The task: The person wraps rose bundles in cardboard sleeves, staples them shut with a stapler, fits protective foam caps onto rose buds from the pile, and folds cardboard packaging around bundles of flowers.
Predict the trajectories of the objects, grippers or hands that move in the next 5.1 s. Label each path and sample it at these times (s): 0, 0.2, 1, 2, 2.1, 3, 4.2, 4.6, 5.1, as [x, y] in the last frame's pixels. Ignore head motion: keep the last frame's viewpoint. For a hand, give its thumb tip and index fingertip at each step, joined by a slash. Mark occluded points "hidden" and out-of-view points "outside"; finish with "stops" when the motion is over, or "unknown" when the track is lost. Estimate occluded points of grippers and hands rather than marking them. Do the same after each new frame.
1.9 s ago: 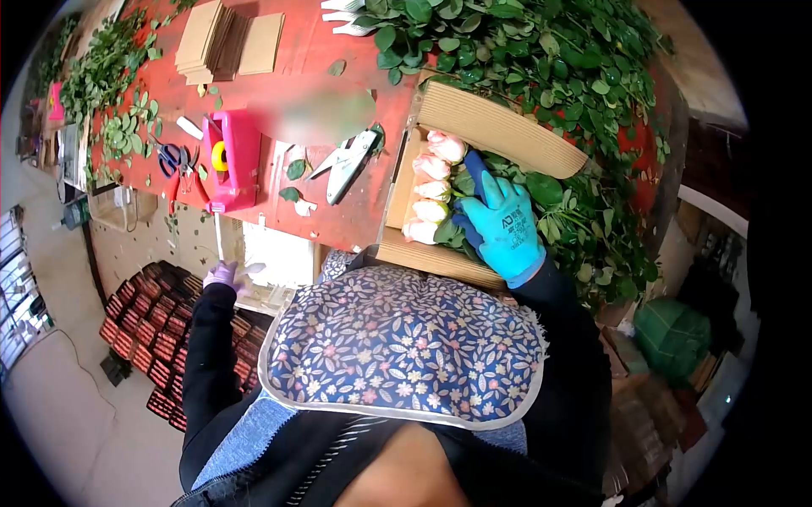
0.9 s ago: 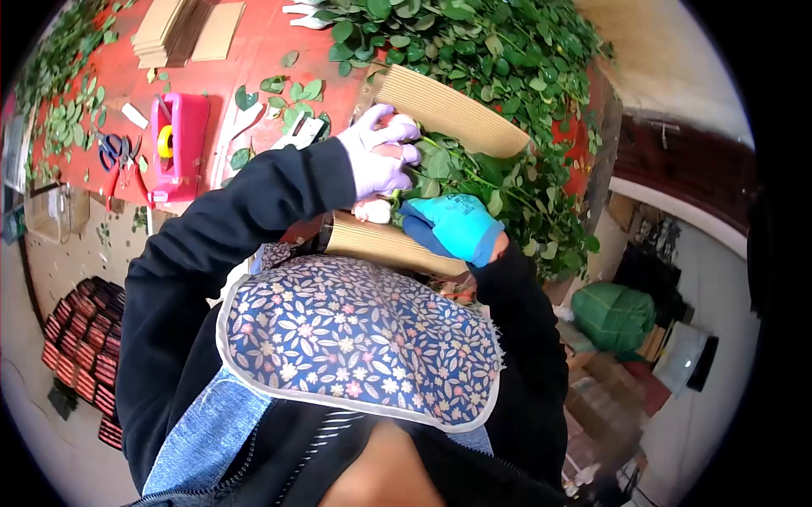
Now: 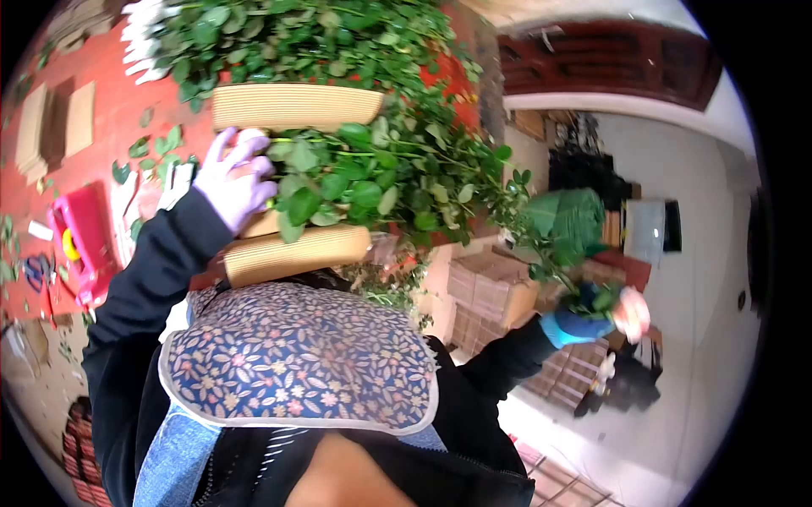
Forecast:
bundle of pink roses: [362, 177] [365, 183] [376, 166] [380, 183] [381, 187] [379, 196] [378, 200] [382, 200] [391, 200]
pink rose with leafy stem: [584, 292] [575, 372] hidden hidden hidden hidden hidden hidden hidden
left hand: [260, 206]/[270, 190] [252, 211]/[261, 195] [234, 217]/[256, 199] [232, 215]/[240, 199] [234, 224]/[239, 206] [285, 266]/[292, 236] [269, 259]/[283, 234] [269, 262]/[283, 236] [278, 249]/[283, 218]
right hand: [605, 289]/[616, 285] [607, 368]/[618, 373] [297, 221]/[307, 211] [308, 241]/[310, 232] [314, 245]/[314, 241] [312, 230]/[311, 225] [303, 193]/[293, 167] [298, 194]/[293, 186] [301, 202]/[296, 185]

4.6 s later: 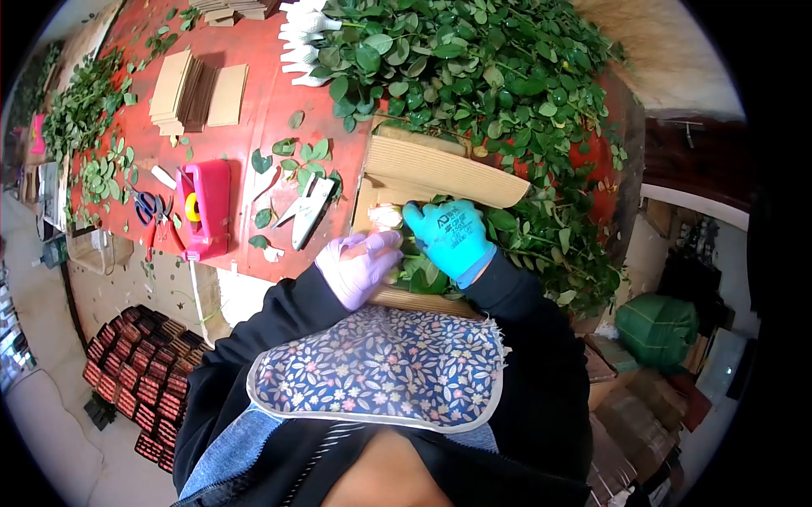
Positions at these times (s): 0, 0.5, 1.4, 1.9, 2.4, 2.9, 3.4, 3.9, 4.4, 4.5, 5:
bundle of pink roses: [488, 251] [495, 254] [490, 274] [479, 279] [462, 279] [462, 279] [455, 282] [458, 284] [464, 281] stops
pink rose with leafy stem: hidden hidden [401, 79] [494, 153] [471, 220] [500, 204] [454, 231] [458, 234] [468, 238] [472, 232] [464, 237]
white foam bud cap: [308, 80] [308, 80] [317, 96] [388, 145] [390, 215] [293, 185] [304, 173] stops
left hand: [381, 271]/[400, 254] [392, 263]/[404, 240] [401, 265]/[401, 236] [385, 272]/[393, 252] [328, 216]/[352, 243] [343, 260]/[317, 245] [399, 268]/[402, 251] [407, 246]/[412, 219] [409, 252]/[411, 228] [408, 255]/[410, 231] [408, 255]/[415, 235]
right hand: [421, 224]/[420, 216] [422, 231]/[422, 216] [408, 91]/[400, 76] [513, 165]/[506, 133] [502, 223]/[489, 198] [538, 233]/[531, 205] [495, 259]/[485, 229] [501, 247]/[492, 224] [523, 260]/[523, 250] [527, 256]/[529, 245] [520, 248]/[519, 227]

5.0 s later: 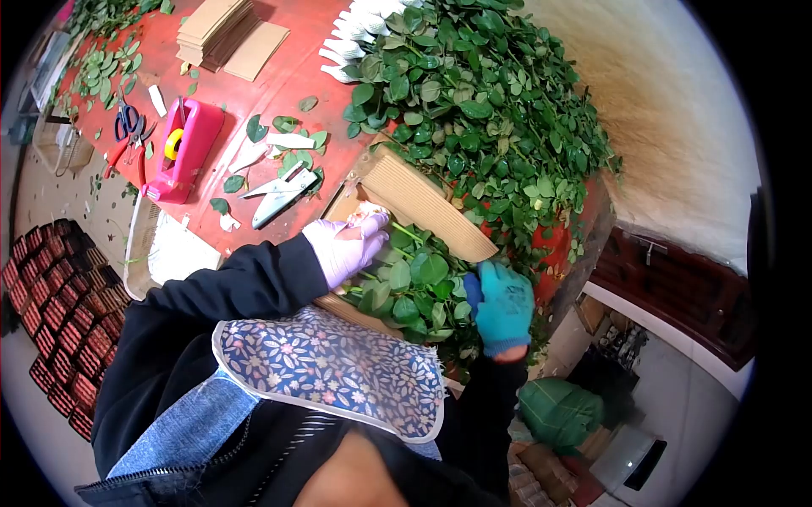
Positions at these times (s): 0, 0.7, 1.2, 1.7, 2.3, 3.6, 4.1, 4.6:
bundle of pink roses: [421, 289] [430, 291] [437, 295] [447, 298] [441, 294] [440, 284] stops
pink rose with leafy stem: [429, 251] [395, 230] [390, 222] [399, 224] [388, 223] [409, 225] [409, 224] [409, 231]
left hand: [375, 249]/[387, 234] [358, 259]/[368, 236] [353, 256]/[379, 241] [336, 204]/[360, 205] [366, 227]/[393, 219] [352, 257]/[390, 226] [357, 239]/[379, 228] [334, 263]/[368, 228]
right hand: [473, 277]/[478, 260] [403, 244]/[408, 223] [401, 234]/[408, 229] [410, 246]/[422, 232] [397, 249]/[401, 231] [367, 272]/[372, 268] [364, 286]/[365, 278] [370, 296]/[376, 285]

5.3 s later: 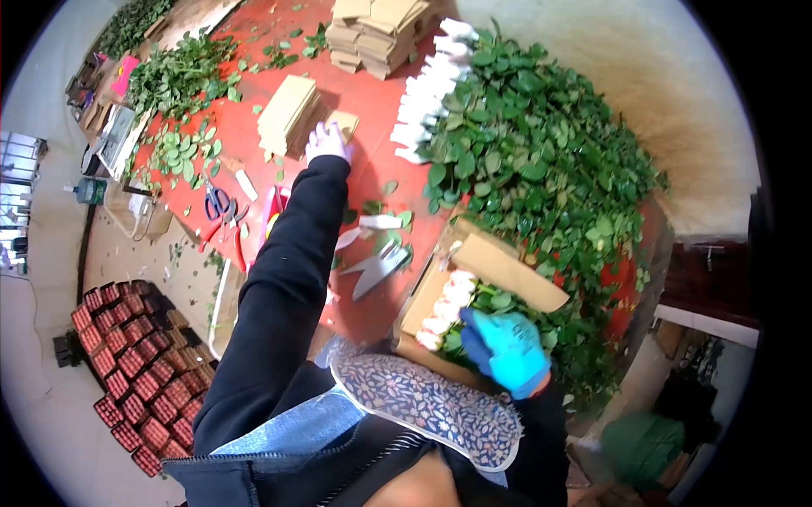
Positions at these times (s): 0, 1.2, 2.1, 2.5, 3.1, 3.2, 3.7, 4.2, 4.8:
corrugated cardboard sleeve: [505, 271] [505, 271] [505, 271] [485, 297] [494, 301] [494, 301] [470, 321] [472, 319] [472, 291]
small flat cardboard piece: [340, 127] [459, 361] [455, 309] [454, 305] [453, 303] [459, 296] [456, 282] stops
left hand: [350, 146]/[336, 120] [453, 363]/[470, 367] [456, 321]/[468, 294] [453, 311]/[460, 284] [451, 311]/[457, 283] [448, 308]/[454, 283] [461, 307]/[464, 294] [437, 355]/[452, 329] [432, 331]/[455, 271]
right hand: [471, 336]/[469, 316] [478, 364]/[470, 359] [470, 308]/[469, 327] [466, 376]/[461, 357] [477, 359]/[481, 355] [483, 347]/[489, 346] [467, 323]/[476, 327] [472, 327]/[488, 326] [475, 275]/[490, 249]

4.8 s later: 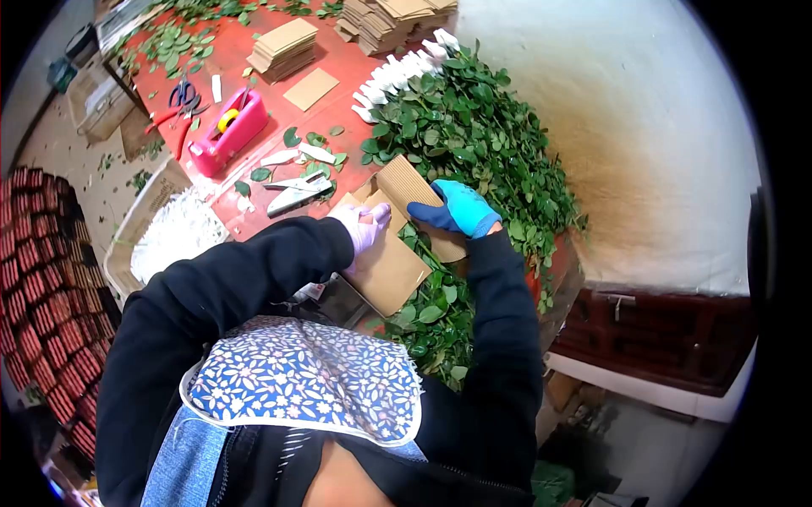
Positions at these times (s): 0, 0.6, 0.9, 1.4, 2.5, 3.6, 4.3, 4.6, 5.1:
corrugated cardboard sleeve: [400, 234] [400, 237] [390, 249] [368, 243] [357, 244] [381, 233] [393, 250] [398, 255] [402, 257]
metal plier stapler: [299, 193] [299, 193] [299, 193] [299, 193] [299, 193] [299, 193] [302, 187] [308, 202] [331, 206]
left hand: [349, 268]/[386, 213] [391, 212]/[384, 218] [386, 221]/[385, 219] [332, 212]/[331, 194] [340, 218]/[335, 226] [348, 209]/[331, 209] [275, 207]/[293, 165] [276, 227]/[299, 210] [292, 207]/[329, 205]
right hand: [413, 210]/[428, 197] [407, 208]/[430, 215] [391, 229]/[411, 236] [366, 248]/[383, 254] [361, 262]/[384, 261] [344, 261]/[371, 218] [365, 274]/[375, 241] [355, 284]/[382, 246] [351, 288]/[383, 249]

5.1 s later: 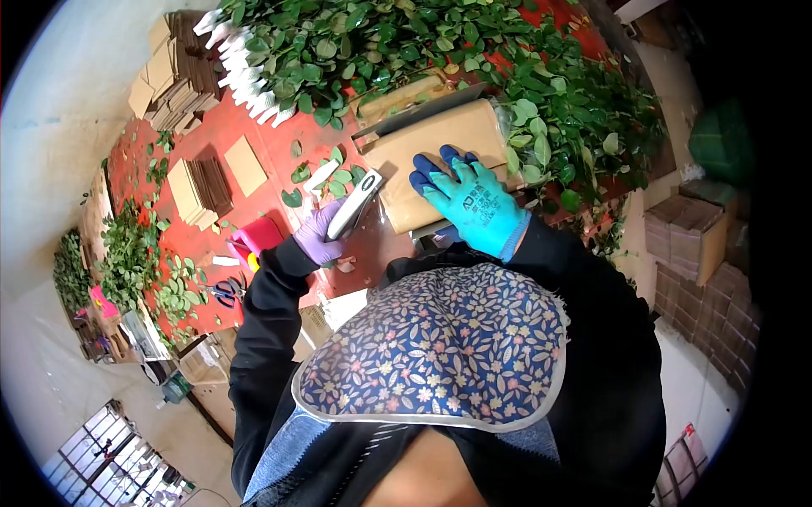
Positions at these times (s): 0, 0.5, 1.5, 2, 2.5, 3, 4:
corrugated cardboard sleeve: [434, 162] [438, 162] [440, 167] [434, 164] [433, 161] [430, 157] [440, 183]
metal plier stapler: [354, 205] [366, 214] [341, 238] [381, 244] [382, 245] [382, 233] [340, 188]
left hand: [340, 246]/[355, 204] [341, 240]/[368, 206] [330, 259]/[336, 232] [355, 250]/[350, 224] [363, 249]/[353, 221] [361, 226]/[357, 223] [338, 214]/[351, 196]
right hand: [448, 225]/[418, 175] [444, 224]/[422, 177] [512, 144]/[494, 125] [488, 140]/[476, 120] [487, 137]/[476, 117] [486, 139]/[476, 120] [495, 160]/[491, 146]

